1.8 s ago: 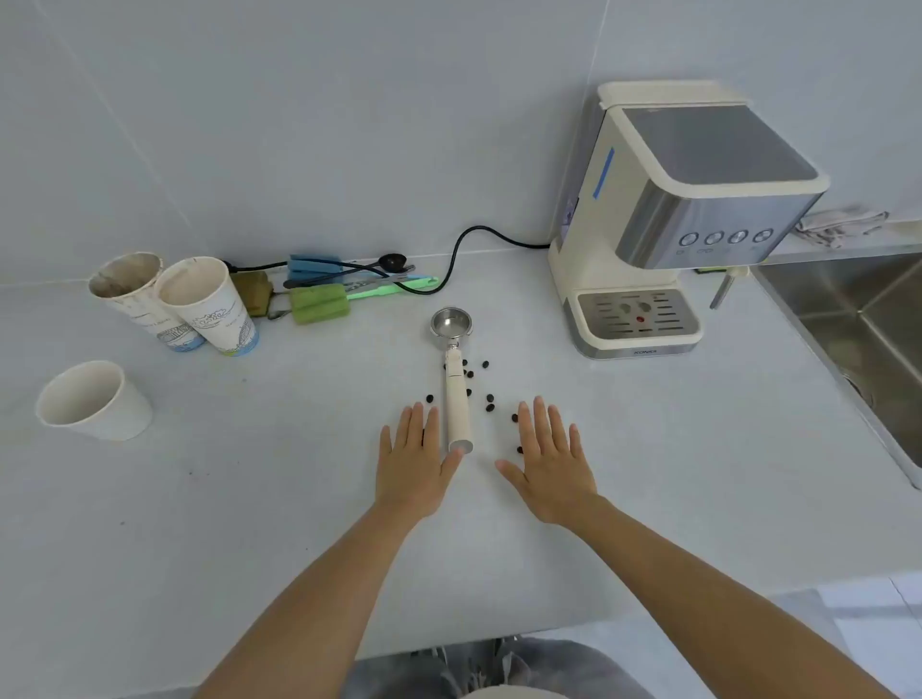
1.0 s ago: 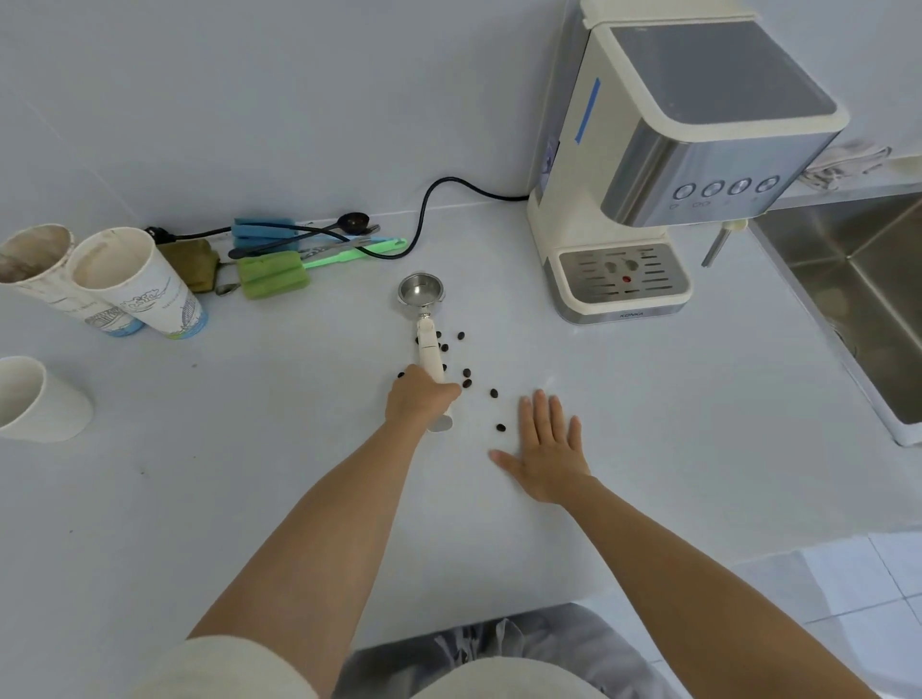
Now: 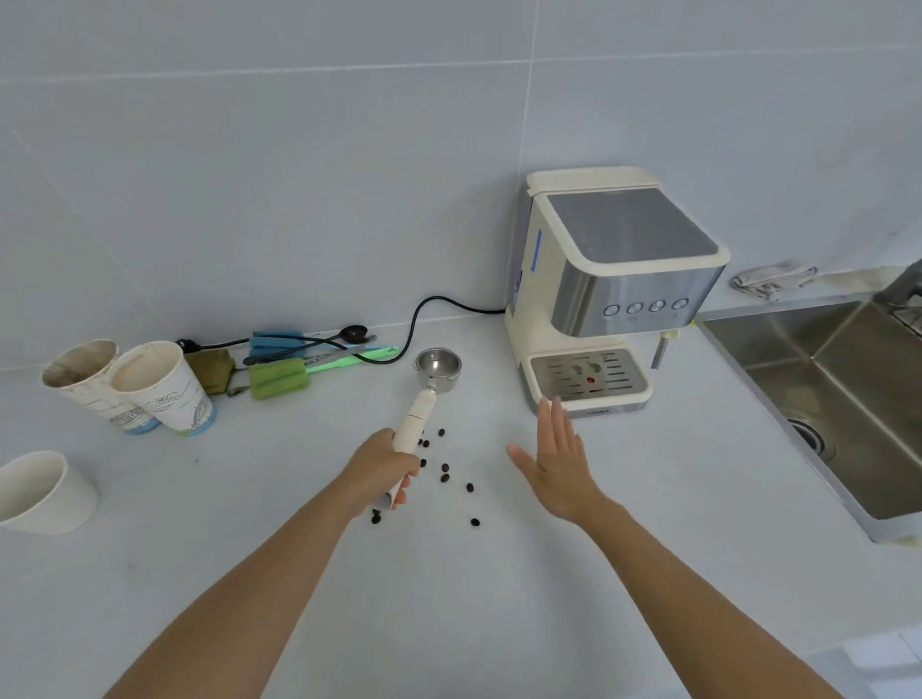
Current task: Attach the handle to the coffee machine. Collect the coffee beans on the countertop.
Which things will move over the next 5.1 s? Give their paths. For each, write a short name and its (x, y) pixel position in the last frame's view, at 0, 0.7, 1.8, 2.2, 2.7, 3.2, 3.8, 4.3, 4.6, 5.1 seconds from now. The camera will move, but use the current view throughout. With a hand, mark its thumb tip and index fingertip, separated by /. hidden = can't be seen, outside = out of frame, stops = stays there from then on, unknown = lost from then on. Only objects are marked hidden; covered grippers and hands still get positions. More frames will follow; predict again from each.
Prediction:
cream-handled portafilter: (415, 422) (546, 405) (549, 351) (539, 341) (570, 358) (601, 362) (612, 364) (581, 340) (612, 366) (612, 366)
left hand: (412, 467)/(409, 453) (533, 446)/(532, 432) (532, 377)/(542, 365) (524, 364)/(529, 359) (562, 388)/(563, 376) (611, 398)/(602, 382) (623, 399)/(612, 386) (600, 360)/(571, 358) (473, 330)/(437, 297) (352, 271)/(302, 213)
right hand: (509, 441)/(542, 395) (621, 261)/(647, 226) (616, 280)/(635, 221) (615, 281)/(634, 222) (614, 280)/(636, 224) (616, 280)/(636, 222) (615, 281)/(635, 224) (586, 250)/(602, 205) (528, 230)/(554, 172) (426, 259)/(453, 192)

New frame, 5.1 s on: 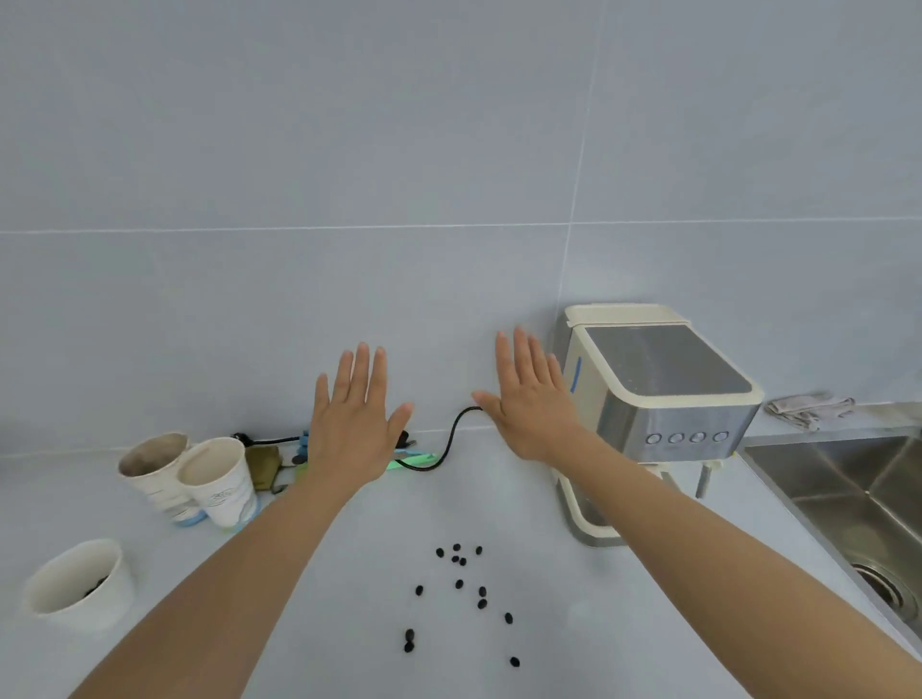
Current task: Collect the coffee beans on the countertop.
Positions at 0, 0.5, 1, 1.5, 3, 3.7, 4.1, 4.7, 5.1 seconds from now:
dark coffee beans: (461, 591) (461, 591) (461, 591) (461, 591) (438, 581) (431, 584) (428, 632) (414, 637) hidden
left hand: (413, 394)/(374, 341) (324, 415)/(297, 404) (365, 576)/(343, 569) (379, 669)/(365, 608) (438, 572)/(438, 517) (427, 615)/(442, 551) (423, 658)/(407, 638) (351, 614)/(366, 615) (325, 646)/(374, 666)
right hand: (478, 386)/(503, 329) (387, 414)/(427, 341) (424, 581)/(456, 504) (480, 661)/(516, 600) (462, 555)/(475, 521) (439, 597)/(437, 553) (426, 630)/(452, 579) (392, 645)/(412, 579) (402, 630)/(412, 612)

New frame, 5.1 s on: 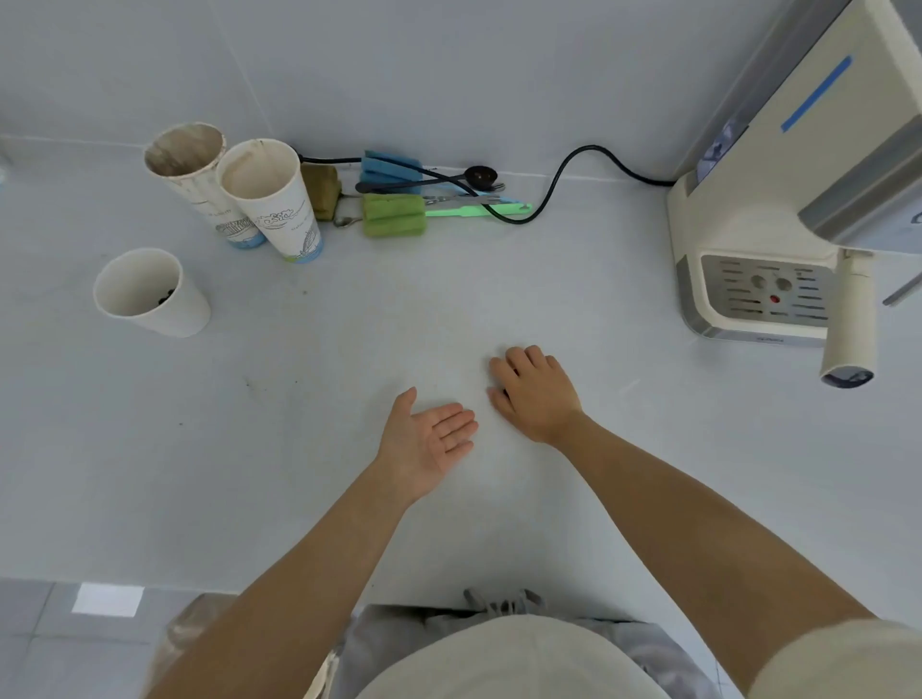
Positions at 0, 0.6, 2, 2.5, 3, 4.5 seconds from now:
dark coffee beans: hidden hidden hidden hidden (464, 462) (440, 482)
left hand: (421, 389)/(465, 410) (445, 385)/(488, 408) (478, 406)/(509, 413) (490, 417)/(514, 413) (451, 435)/(492, 439) (431, 451)/(474, 456)
right hand: (496, 385)/(503, 371) (500, 360)/(514, 392) (462, 387)/(490, 423) (468, 404)/(486, 428) (554, 384)/(579, 348) (528, 429)/(522, 419)

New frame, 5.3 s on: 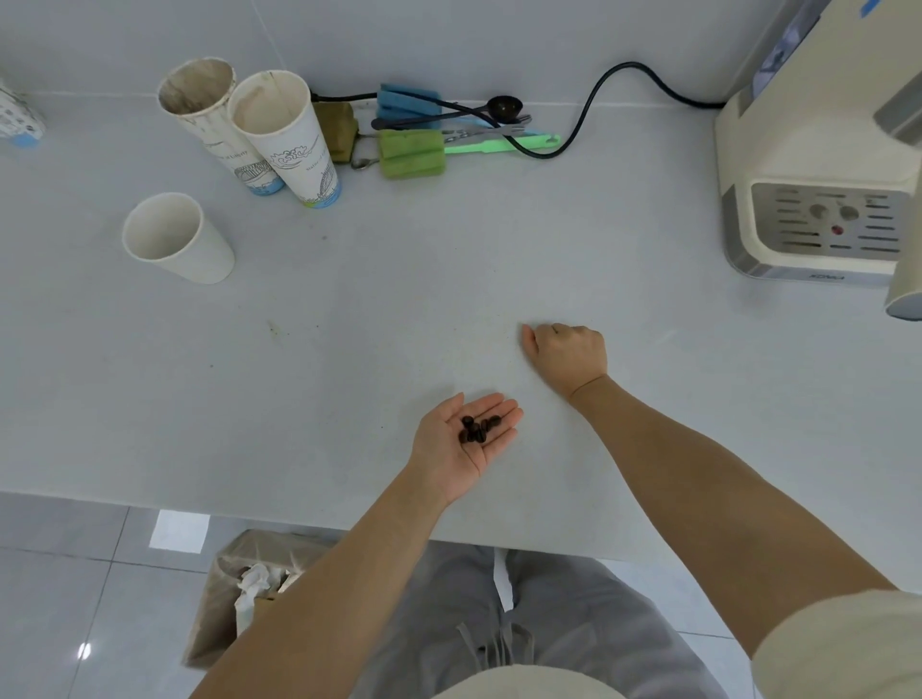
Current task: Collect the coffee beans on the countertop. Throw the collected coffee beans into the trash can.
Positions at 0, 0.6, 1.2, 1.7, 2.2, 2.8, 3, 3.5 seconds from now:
dark coffee beans: (478, 429) (524, 412) (513, 417) (505, 420) (478, 431) (379, 475) (337, 512) outside
left hand: (465, 401)/(508, 407) (522, 383)/(546, 380) (529, 390)/(548, 386) (496, 388)/(539, 398) (467, 401)/(510, 409) (368, 438)/(396, 445) (321, 481)/(352, 475) (267, 690)/(290, 658)
right hand: (532, 318)/(551, 357) (503, 334)/(534, 372) (510, 364)/(527, 400) (560, 380)/(560, 349) (557, 382)/(549, 381) (393, 422)/(381, 409) (348, 449)/(338, 432) (275, 651)/(276, 679)

